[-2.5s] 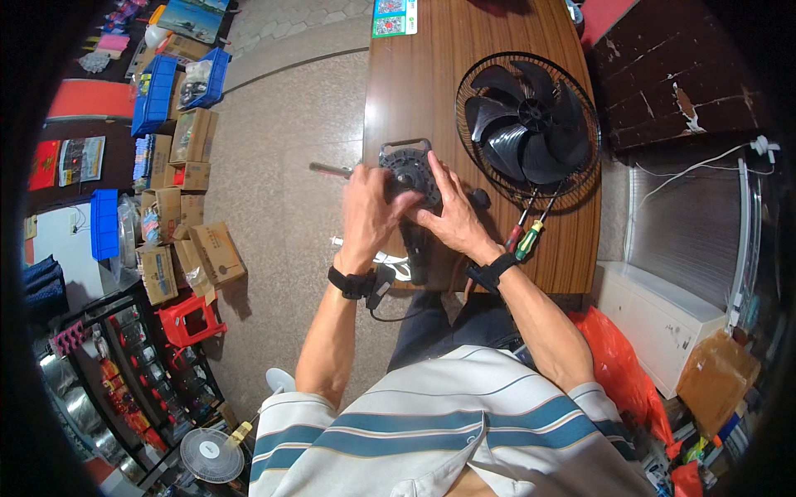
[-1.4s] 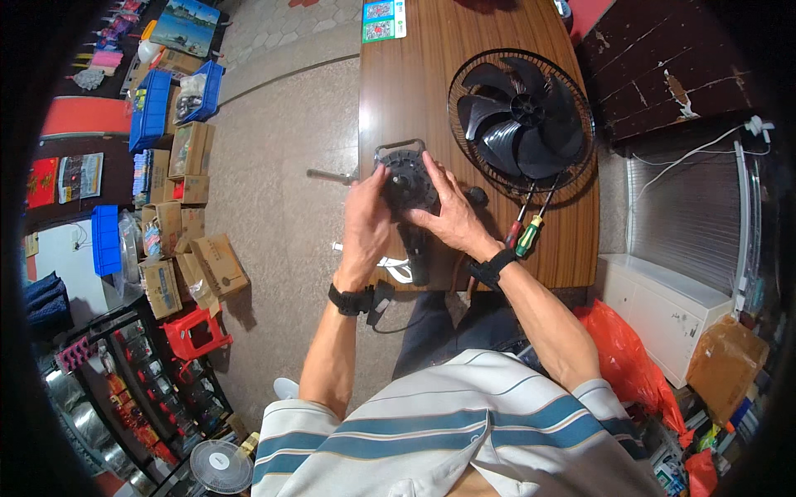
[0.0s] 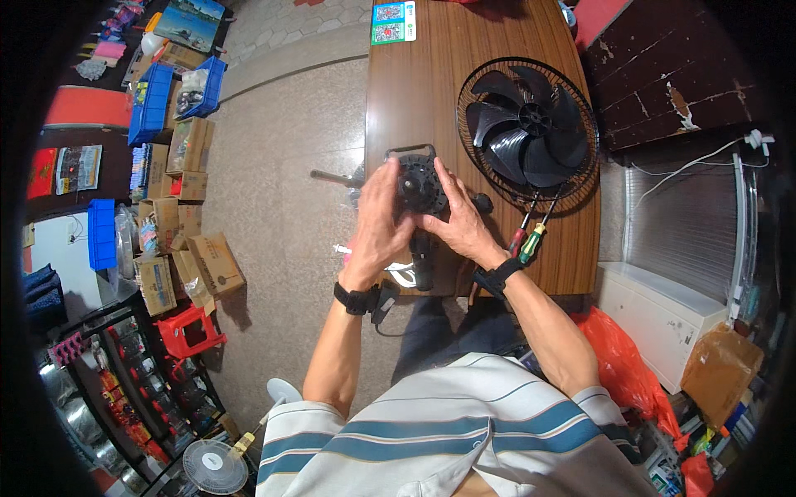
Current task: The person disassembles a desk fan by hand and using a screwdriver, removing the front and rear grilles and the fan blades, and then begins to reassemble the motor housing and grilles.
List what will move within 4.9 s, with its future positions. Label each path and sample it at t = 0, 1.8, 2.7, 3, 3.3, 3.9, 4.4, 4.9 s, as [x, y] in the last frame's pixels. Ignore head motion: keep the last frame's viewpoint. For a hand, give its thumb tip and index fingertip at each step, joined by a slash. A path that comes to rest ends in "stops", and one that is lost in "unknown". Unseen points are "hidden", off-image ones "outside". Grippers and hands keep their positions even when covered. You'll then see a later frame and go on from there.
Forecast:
left hand: [386, 204]/[387, 161] [499, 241]/[488, 228] [416, 224]/[411, 221] [414, 193]/[399, 183] [411, 194]/[400, 179] [409, 200]/[402, 181] [403, 200]/[401, 182] [402, 201]/[401, 187]
right hand: [411, 221]/[434, 159] [510, 275]/[511, 277] [495, 268]/[495, 258] [452, 261]/[450, 248] [445, 255]/[445, 240] [427, 237]/[436, 229] stops

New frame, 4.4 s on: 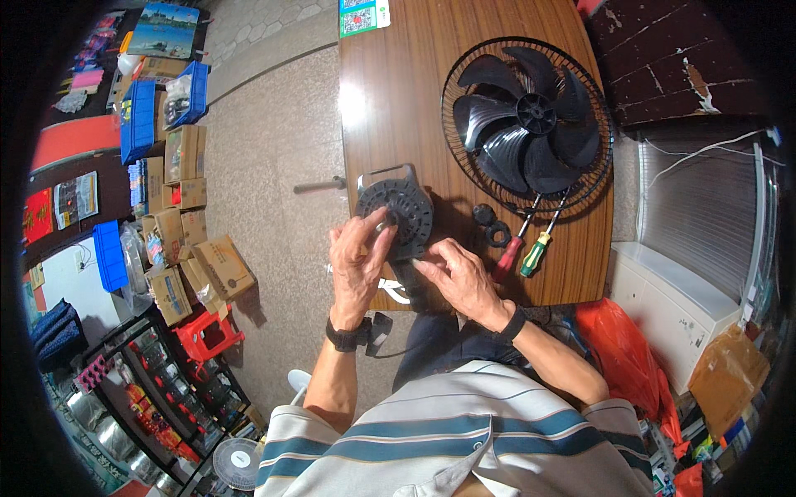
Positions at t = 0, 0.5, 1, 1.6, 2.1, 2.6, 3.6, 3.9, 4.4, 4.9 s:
black fan blades: [534, 117] [534, 117] [534, 117] [534, 117] [534, 117] [534, 117] [540, 112] [537, 110] [536, 111] [540, 133]
front wire grille with hub cap and rim band: [527, 129] [527, 129] [527, 129] [527, 129] [527, 129] [527, 129] [539, 128] [538, 128] [540, 126] [548, 138]
rear wire grille: [530, 125] [530, 125] [530, 125] [530, 125] [530, 125] [530, 125] [538, 119] [534, 118] [534, 119] [539, 141]
left hand: [384, 233]/[380, 213] [383, 235]/[379, 219] [362, 229]/[347, 206] [370, 225]/[359, 204] [376, 289]/[380, 295] [471, 193]/[467, 189] [492, 179]/[494, 203] [492, 179]/[498, 196] [500, 187]/[505, 202] [505, 213]/[515, 230]
right hand: [415, 267]/[427, 256] [417, 267]/[428, 255] [426, 262]/[434, 225] [421, 225]/[433, 197] [568, 210]/[564, 201] [576, 174]/[571, 179] [605, 163]/[581, 166] [603, 165]/[579, 165] [602, 167]/[580, 169] [621, 170]/[602, 173]

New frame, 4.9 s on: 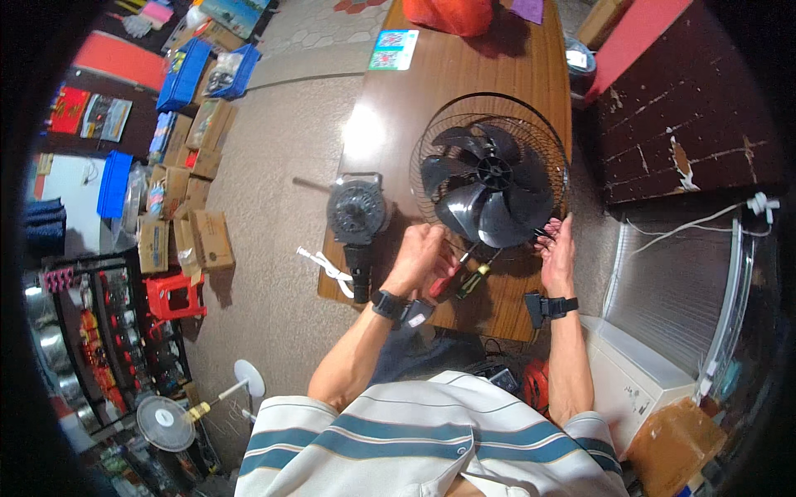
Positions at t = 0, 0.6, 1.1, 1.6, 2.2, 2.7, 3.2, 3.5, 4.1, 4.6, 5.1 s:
black fan blades: [491, 175] [505, 168] [610, 197] [637, 197] [543, 149] [528, 141] [506, 145] stops
front wire grille with hub cap and rim band: [488, 174] [496, 171] [492, 167] [486, 140] [458, 140] [507, 166] [577, 262] [526, 299] [413, 337] [575, 387] [585, 353]
rear wire grille: [490, 183] [502, 175] [607, 209] [632, 209] [544, 157] [527, 148] [506, 149] stops
left hand: [437, 226]/[445, 243] [437, 227]/[439, 243] [438, 205]/[436, 216] [430, 202]/[433, 199] [378, 242]/[386, 233] [405, 259]/[414, 250] [442, 327]/[455, 319] [366, 334]/[392, 328] [290, 340]/[313, 342] [343, 324]/[349, 332] [443, 301]/[432, 290]
right hand: [563, 219]/[547, 221] [547, 233]/[556, 224] [615, 272]/[626, 266] [623, 268]/[635, 264] [563, 205]/[572, 198] [570, 209]/[565, 199] [610, 258]/[564, 218] [573, 302]/[511, 253] [468, 353]/[374, 277] [595, 422]/[588, 344] [613, 362]/[591, 319]

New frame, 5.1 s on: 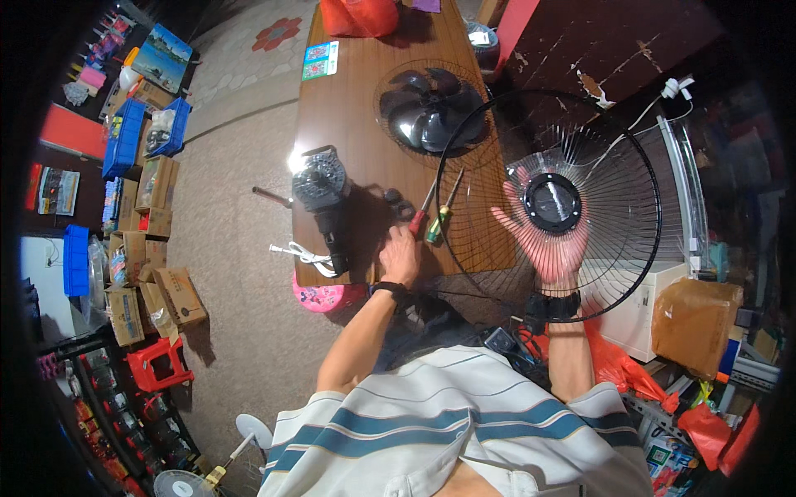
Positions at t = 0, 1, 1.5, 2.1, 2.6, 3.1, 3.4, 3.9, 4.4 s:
front wire grille with hub cap and rim band: [552, 204] [491, 198] [484, 196] [496, 203] [505, 206] [497, 208] [496, 214] [492, 221] [491, 225]
red-handled screwdriver: [420, 214] [390, 273] [382, 273] [392, 274] [404, 274] [406, 275] [409, 284] [406, 293] [412, 290]
left hand: [415, 243]/[401, 235] [362, 308]/[355, 272] [348, 304]/[343, 275] [366, 303]/[357, 279] [386, 299]/[376, 274] [391, 301]/[381, 276] [382, 287]/[386, 295] [396, 304]/[386, 307] [382, 316]/[385, 285]
right hand: [578, 195]/[540, 168] [518, 173]/[466, 161] [509, 171]/[464, 156] [521, 180]/[480, 163] [530, 186]/[491, 170] [522, 192]/[485, 178] [505, 208]/[479, 192] stops

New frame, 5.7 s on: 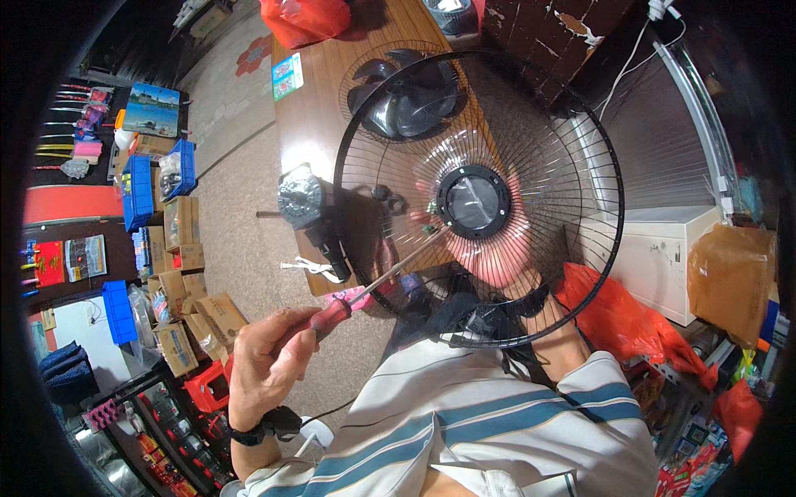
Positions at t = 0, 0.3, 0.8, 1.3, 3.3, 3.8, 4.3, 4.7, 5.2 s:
front wire grille with hub cap and rim band: [474, 201] [467, 207] [466, 209] [469, 216] [460, 230] [456, 230] [455, 232] stops
red-handled screwdriver: [350, 303] [350, 302] [351, 298] [359, 298] [350, 282] [352, 284] [347, 287] [353, 289] [350, 281]
left hand: [303, 329]/[313, 317] [310, 329]/[317, 320] [308, 312]/[322, 317] [312, 302]/[343, 324] [321, 311]/[327, 302] [322, 306]/[329, 301] [320, 308]/[326, 299] [325, 312]/[330, 305] [318, 306]/[327, 290]
right hand: [507, 174]/[442, 169] [503, 180]/[436, 177] [496, 182]/[438, 178] [493, 193]/[441, 185] [493, 194]/[433, 192] [488, 196]/[432, 193] [489, 197]/[430, 192] [487, 199]/[431, 195] [478, 211]/[437, 201]

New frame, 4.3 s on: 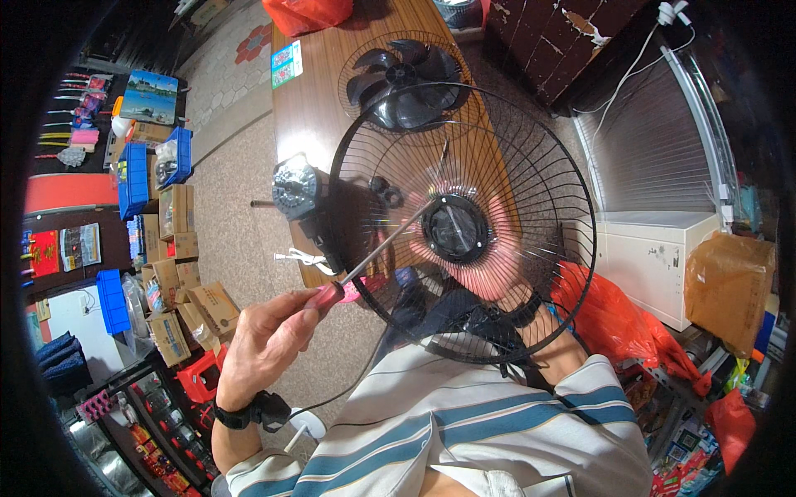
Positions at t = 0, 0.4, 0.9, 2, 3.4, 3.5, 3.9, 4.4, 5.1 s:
front wire grille with hub cap and rim band: [455, 229] [456, 232] [459, 233] [468, 246] [465, 241] [478, 231] [475, 225] stops
red-handled screwdriver: [341, 285] [346, 288] [344, 279] [344, 284] [318, 254] [320, 260] [343, 285] [355, 291] [354, 285]
left hand: [312, 308]/[319, 297] [316, 312]/[322, 302] [309, 305]/[319, 288] [306, 313]/[316, 287] [275, 299]/[288, 260] [280, 305]/[289, 274] [319, 311]/[318, 290] [326, 311]/[332, 298] [326, 304]/[332, 292]
right hand: [492, 193]/[431, 186] [491, 195]/[432, 189] [480, 207]/[438, 196] [483, 214]/[450, 201] [494, 201]/[438, 197] [505, 196]/[443, 193] [509, 193]/[447, 186] unknown

